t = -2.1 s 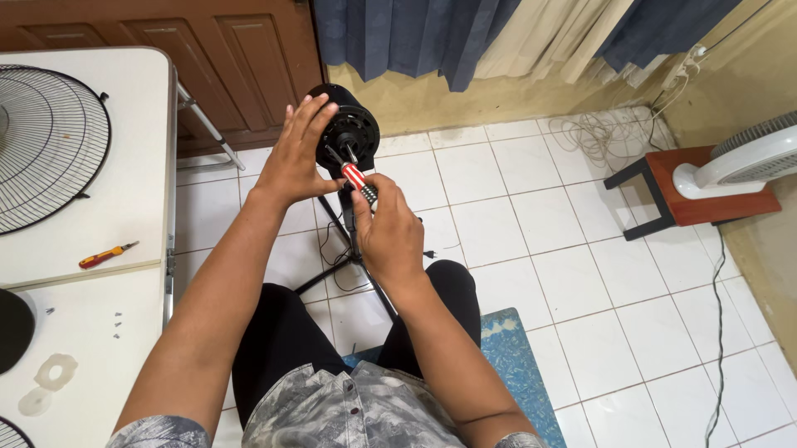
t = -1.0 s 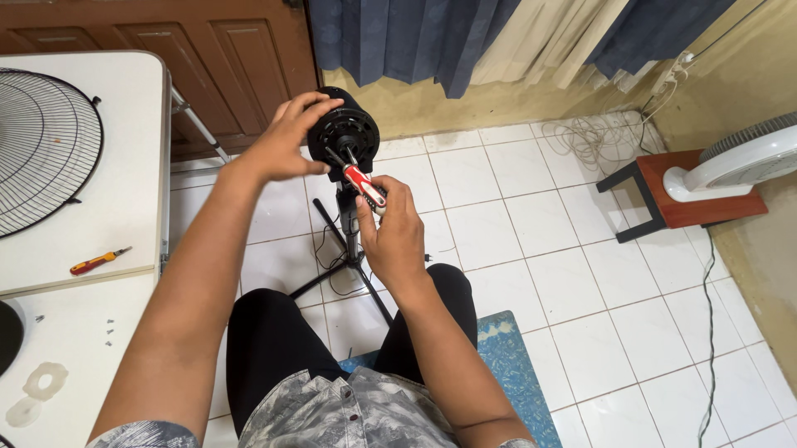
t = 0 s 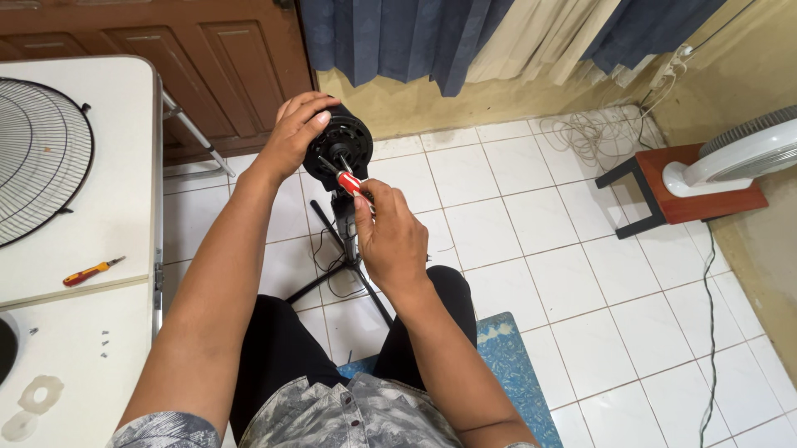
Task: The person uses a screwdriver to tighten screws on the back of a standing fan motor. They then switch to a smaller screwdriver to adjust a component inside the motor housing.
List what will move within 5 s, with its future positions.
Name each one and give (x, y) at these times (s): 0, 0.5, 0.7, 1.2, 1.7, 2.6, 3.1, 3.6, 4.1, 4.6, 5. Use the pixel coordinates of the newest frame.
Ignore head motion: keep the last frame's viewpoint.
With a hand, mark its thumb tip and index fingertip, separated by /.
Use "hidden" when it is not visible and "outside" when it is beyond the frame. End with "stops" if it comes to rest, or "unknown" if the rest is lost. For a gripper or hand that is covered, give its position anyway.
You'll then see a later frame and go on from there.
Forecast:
left hand: (323, 119)/(334, 106) (321, 118)/(332, 107) (322, 119)/(331, 107) (320, 117)/(329, 108) (315, 116)/(324, 105) (314, 115)/(322, 104) stops
right hand: (355, 199)/(363, 183) (351, 205)/(365, 179) (355, 207)/(369, 191) (348, 202)/(353, 180) (357, 199)/(369, 176) (343, 200)/(352, 175) (347, 198)/(356, 166) (341, 206)/(346, 178) (346, 197)/(350, 183) (348, 202)/(357, 181) (348, 207)/(355, 187)

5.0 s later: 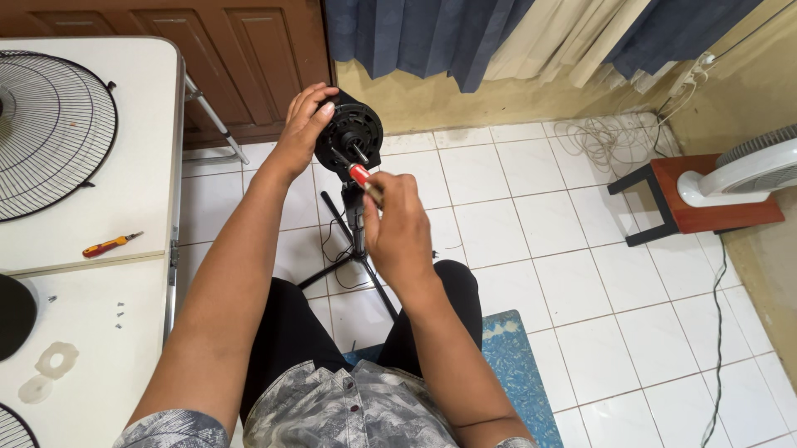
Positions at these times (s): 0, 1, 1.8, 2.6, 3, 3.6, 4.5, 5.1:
left hand: (329, 108)/(337, 94) (326, 104)/(335, 93) (329, 103)/(328, 87) (328, 150)/(309, 111) (325, 153)/(310, 128) (320, 141)/(319, 144) stops
right hand: (365, 196)/(373, 177) (361, 200)/(369, 180) (366, 199)/(369, 177) (365, 189)/(377, 170) (370, 185)/(387, 167) (365, 185)/(376, 169) (364, 190)/(371, 170) (362, 193)/(378, 171)

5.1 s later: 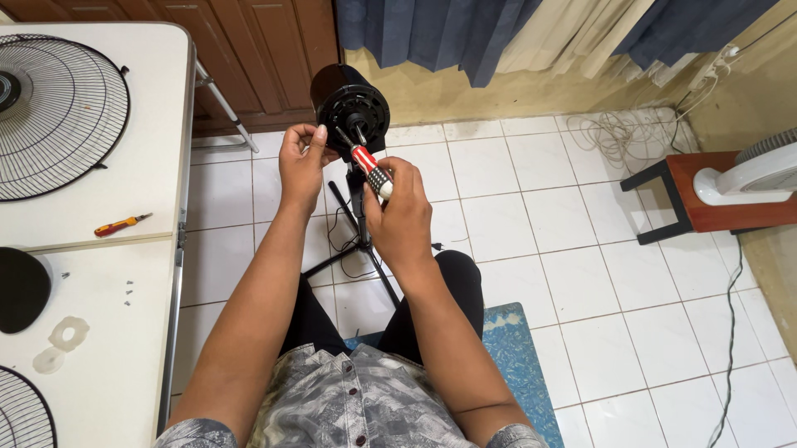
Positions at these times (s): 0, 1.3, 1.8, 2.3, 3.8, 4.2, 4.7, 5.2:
right hand: (366, 182)/(382, 159) (367, 174)/(381, 154) (366, 179)/(375, 159) (366, 170)/(381, 157) (359, 182)/(365, 156) (362, 174)/(375, 163) (361, 178)/(368, 157) (360, 182)/(364, 160)

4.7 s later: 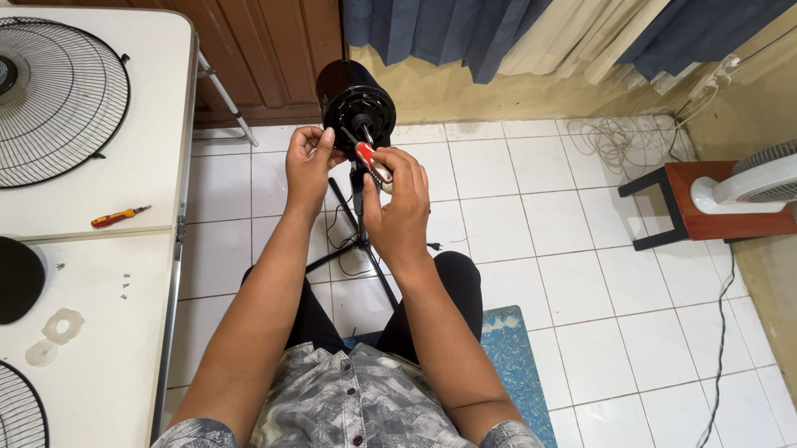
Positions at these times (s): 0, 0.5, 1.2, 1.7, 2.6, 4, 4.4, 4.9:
right hand: (368, 176)/(377, 155) (367, 180)/(372, 158) (367, 177)/(369, 166) (368, 181)/(371, 171) (368, 183)/(370, 168) (369, 186)/(370, 175) (368, 187)/(368, 177) (370, 178)/(372, 169)

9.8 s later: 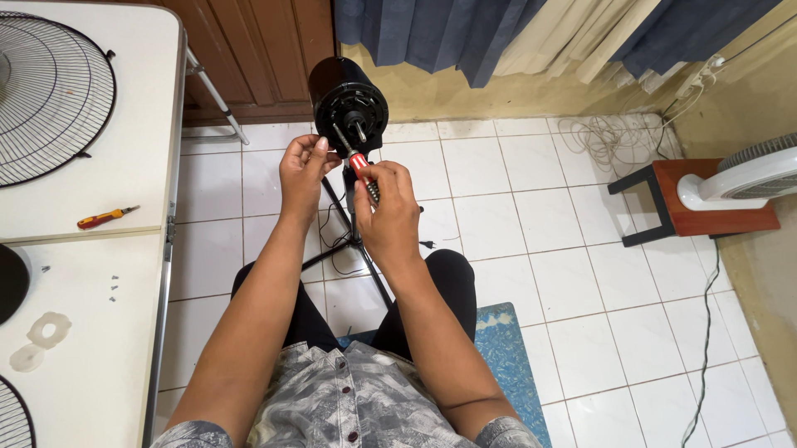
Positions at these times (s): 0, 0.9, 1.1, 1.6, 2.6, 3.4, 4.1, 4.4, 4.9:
left hand: (321, 141)/(325, 140) (316, 128)/(311, 130) (318, 124)/(310, 122) (319, 126)/(310, 123) (313, 130)/(303, 127) (321, 129)/(309, 110) (322, 132)/(310, 112) stops
right hand: (358, 182)/(364, 168) (350, 179)/(363, 168) (355, 180)/(363, 165) (353, 187)/(360, 165) (348, 174)/(367, 161) (358, 167)/(367, 147) (355, 174)/(363, 154) (352, 178)/(362, 157) (352, 168)/(372, 152)

